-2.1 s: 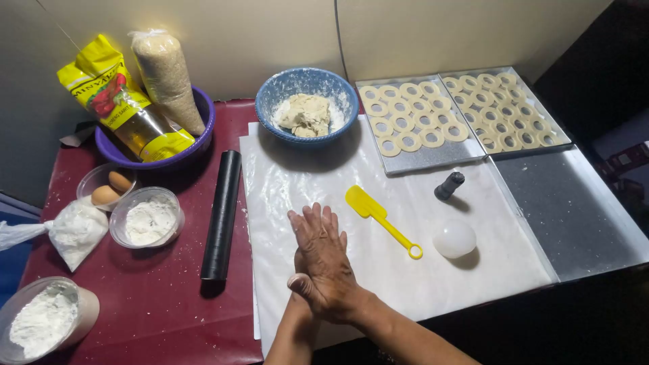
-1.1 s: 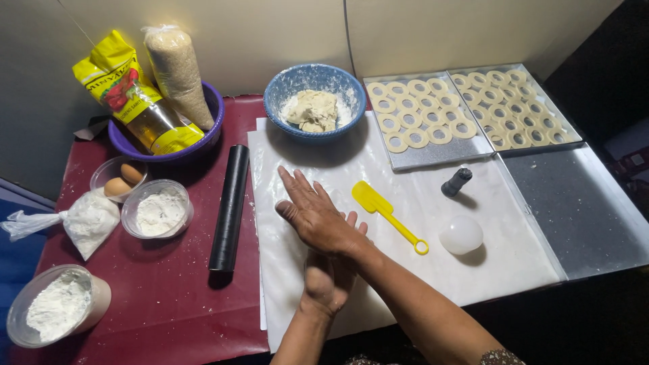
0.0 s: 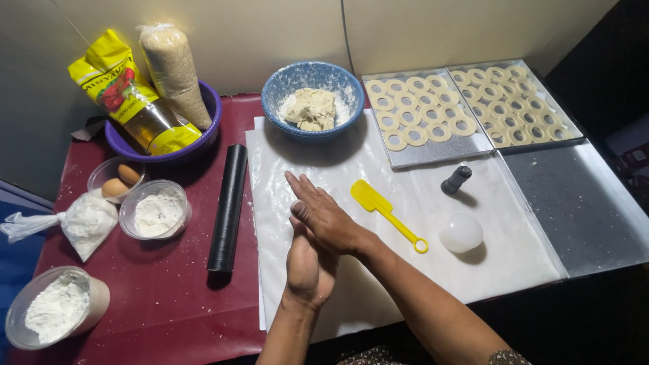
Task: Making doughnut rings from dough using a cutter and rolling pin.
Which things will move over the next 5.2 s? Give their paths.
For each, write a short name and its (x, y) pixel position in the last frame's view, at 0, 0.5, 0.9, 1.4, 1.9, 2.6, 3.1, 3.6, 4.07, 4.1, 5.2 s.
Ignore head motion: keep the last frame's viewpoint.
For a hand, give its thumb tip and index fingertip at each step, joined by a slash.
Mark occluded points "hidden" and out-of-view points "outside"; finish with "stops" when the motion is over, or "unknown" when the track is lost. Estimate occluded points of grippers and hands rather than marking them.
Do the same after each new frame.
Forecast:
small piece of dough: hidden hidden hidden hidden hidden hidden hidden hidden (319, 238) (316, 237) (320, 179)
left hand: (294, 216)/(327, 199) (285, 221)/(317, 195) (257, 217)/(294, 190) (280, 220)/(313, 198) (258, 230)/(304, 194) (264, 221)/(301, 183) (302, 223)/(332, 213) (307, 228)/(336, 211) (316, 242)/(322, 223) (313, 239)/(319, 221) (321, 190)/(317, 174)
right hand: (298, 203)/(292, 171) (244, 261)/(246, 196) (278, 291)/(280, 220) (287, 224)/(283, 181) (239, 285)/(233, 220) (270, 278)/(254, 213) (292, 201)/(287, 163) (304, 229)/(306, 186) (354, 203)/(357, 185) (353, 206)/(358, 189) (326, 183)/(319, 169)

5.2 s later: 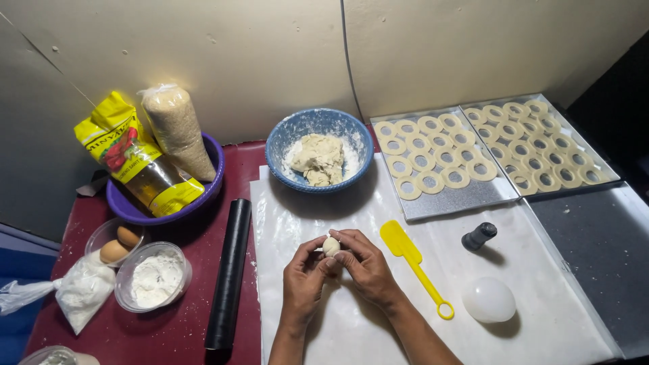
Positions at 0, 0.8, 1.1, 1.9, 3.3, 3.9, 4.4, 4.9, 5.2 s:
small piece of dough: (331, 246) (335, 257) (328, 247) (322, 246) (339, 261) (335, 265) (338, 273) (330, 252) (329, 250)
left hand: (332, 259)/(328, 238) (334, 254)/(337, 263) (323, 249)/(330, 248) (328, 252)/(328, 244) (333, 256)/(342, 261) (325, 250)/(331, 259) (330, 252)/(337, 266) (320, 250)/(311, 231) (338, 259)/(340, 246)
right hand: (337, 252)/(330, 234) (336, 245)/(333, 254) (337, 244)/(329, 242) (336, 247)/(323, 248) (342, 242)/(337, 253) (335, 254)/(331, 259) (338, 257)/(334, 255) (340, 252)/(338, 248) (342, 248)/(341, 243)

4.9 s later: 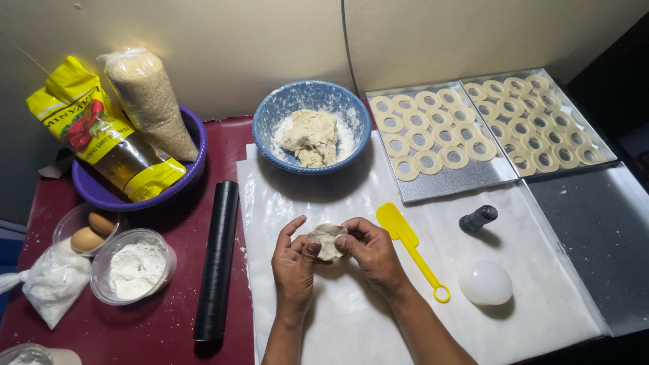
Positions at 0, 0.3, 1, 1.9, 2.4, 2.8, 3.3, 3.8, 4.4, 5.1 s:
small piece of dough: (328, 241) (326, 239) (327, 246) (317, 239) (320, 250) (326, 253) (319, 242) stops
left hand: (317, 241)/(306, 219) (336, 248)/(337, 234) (328, 247)/(328, 236) (306, 238)/(307, 228) (313, 236)/(319, 241) (316, 240)/(326, 246) (308, 238)/(315, 233) (316, 241)/(323, 237) (304, 238)/(316, 237) (320, 242)/(313, 230)
right hand: (337, 240)/(335, 236) (339, 237)/(338, 231) (343, 241)/(339, 246) (338, 236)/(332, 235) (331, 248)/(325, 249) (335, 242)/(327, 238) (333, 241)/(326, 238) (332, 240)/(331, 250) (330, 244)/(330, 254) (329, 248)/(328, 238)

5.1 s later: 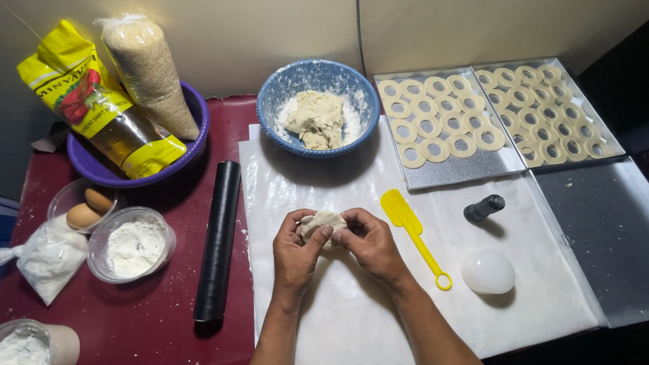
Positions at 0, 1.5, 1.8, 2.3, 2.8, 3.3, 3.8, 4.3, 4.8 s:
small piece of dough: (322, 226) (326, 236) (325, 235) (332, 239) (328, 235) (332, 234) (334, 234) (333, 241) (330, 246)
left hand: (327, 226)/(320, 214) (316, 223)/(326, 223) (322, 229)/(320, 214) (315, 223)/(326, 227) (304, 221)/(322, 225) (322, 229)/(330, 221) (325, 232)/(323, 219) (327, 225)/(333, 228) (316, 229)/(317, 218)

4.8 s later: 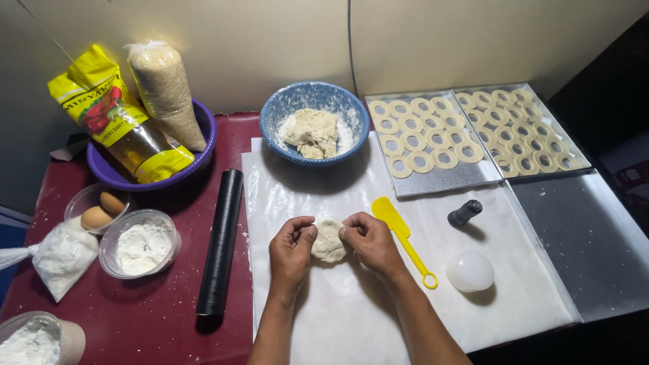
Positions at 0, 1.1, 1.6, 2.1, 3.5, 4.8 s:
black rolling pin: (220, 242) (258, 224) (324, 255) (324, 240) (326, 252) (332, 231)
yellow spatula: (404, 240) (407, 221) (412, 232) stops
left hand: (315, 228)/(316, 220) (244, 269)/(223, 244) (298, 274)/(304, 247) (302, 221)/(295, 207) (312, 250)/(287, 219) (318, 225)/(308, 221)
right hand: (342, 229)/(340, 228) (380, 238)/(379, 234) (352, 241)/(357, 239) (351, 209)/(354, 212) (345, 233)/(360, 202) (355, 217)/(361, 221)

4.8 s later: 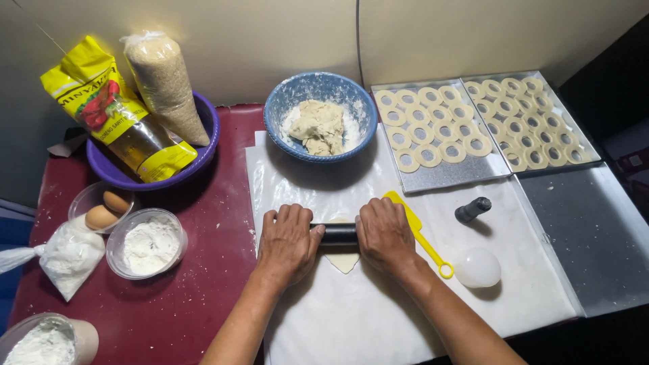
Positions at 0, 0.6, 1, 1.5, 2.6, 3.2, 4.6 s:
black rolling pin: (336, 234) (338, 213) (337, 234) (330, 267) (339, 227) (322, 247) (324, 240)
left hand: (322, 229)/(311, 224) (316, 188)/(302, 187) (324, 228)/(300, 198) (314, 287)/(296, 252) (343, 201)/(338, 188) (305, 240)/(307, 209) (321, 256)/(293, 259)
right hand: (359, 220)/(365, 224) (353, 181)/(363, 184) (350, 225)/(373, 189) (356, 293)/(372, 249) (350, 240)/(368, 212) (311, 291)/(333, 244) (322, 190)/(336, 186)

